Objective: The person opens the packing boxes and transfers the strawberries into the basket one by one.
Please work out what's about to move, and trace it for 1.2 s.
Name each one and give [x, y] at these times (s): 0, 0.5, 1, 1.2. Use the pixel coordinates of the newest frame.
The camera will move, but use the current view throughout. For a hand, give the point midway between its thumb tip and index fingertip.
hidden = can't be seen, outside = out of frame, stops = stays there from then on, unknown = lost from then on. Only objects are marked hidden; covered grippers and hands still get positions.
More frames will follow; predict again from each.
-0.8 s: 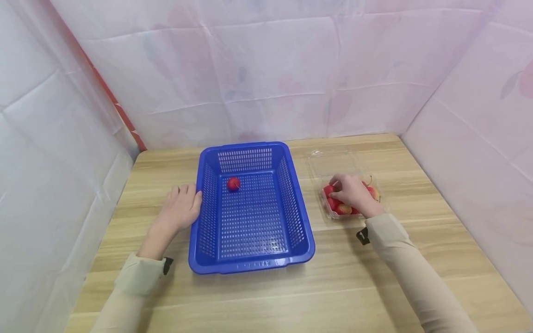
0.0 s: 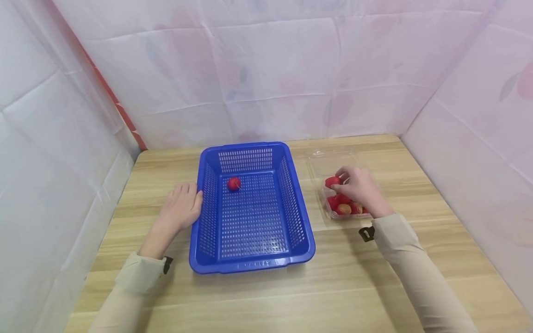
red strawberry with green leaves: [332, 182] [314, 170] [287, 164] [278, 165]
right hand: [345, 182] [326, 171] [298, 164] [288, 165]

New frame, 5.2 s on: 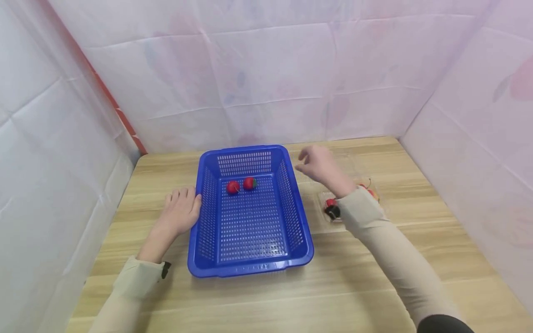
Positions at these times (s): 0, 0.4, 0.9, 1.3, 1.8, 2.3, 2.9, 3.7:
red strawberry with pale top: hidden [362, 195] [364, 194] [363, 193] [363, 195] [361, 189] [335, 176] [287, 164]
right hand: [308, 164] [358, 173] [380, 196] [377, 197] [377, 199] [374, 192] [345, 179] [295, 166]

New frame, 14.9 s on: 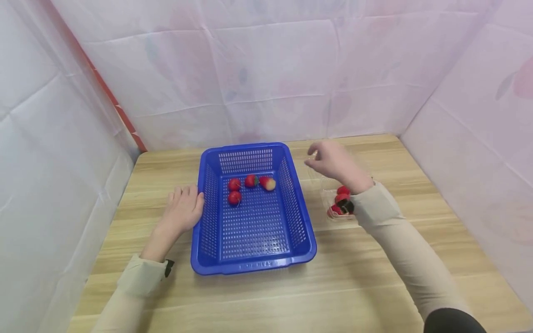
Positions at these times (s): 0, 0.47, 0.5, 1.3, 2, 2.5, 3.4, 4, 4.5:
long strawberry with pale top: [343, 190] [343, 190] [343, 190] [343, 189] [342, 190] [344, 186] [318, 175] [279, 173] [258, 180]
right hand: [317, 159] [356, 177] [357, 178] [361, 190] [360, 189] [361, 187] [331, 176] [292, 176] [269, 182]

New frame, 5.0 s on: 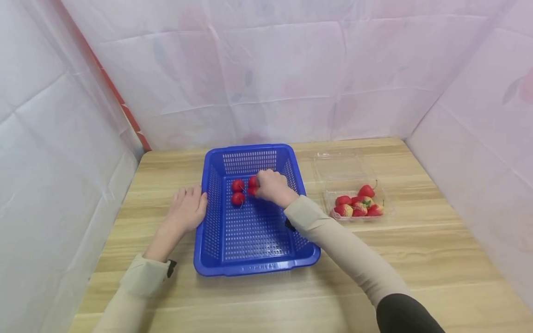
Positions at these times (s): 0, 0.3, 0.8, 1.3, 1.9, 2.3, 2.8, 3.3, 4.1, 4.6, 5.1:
small red strawberry: [343, 201] [343, 201] [343, 201] [343, 201] [343, 201] [343, 201] [343, 201] [342, 201] [342, 196] [340, 188] [319, 179]
right hand: [266, 193] [264, 198] [264, 201] [264, 202] [284, 181] [333, 177] [354, 196] [353, 202] [352, 199] [350, 191] [327, 181]

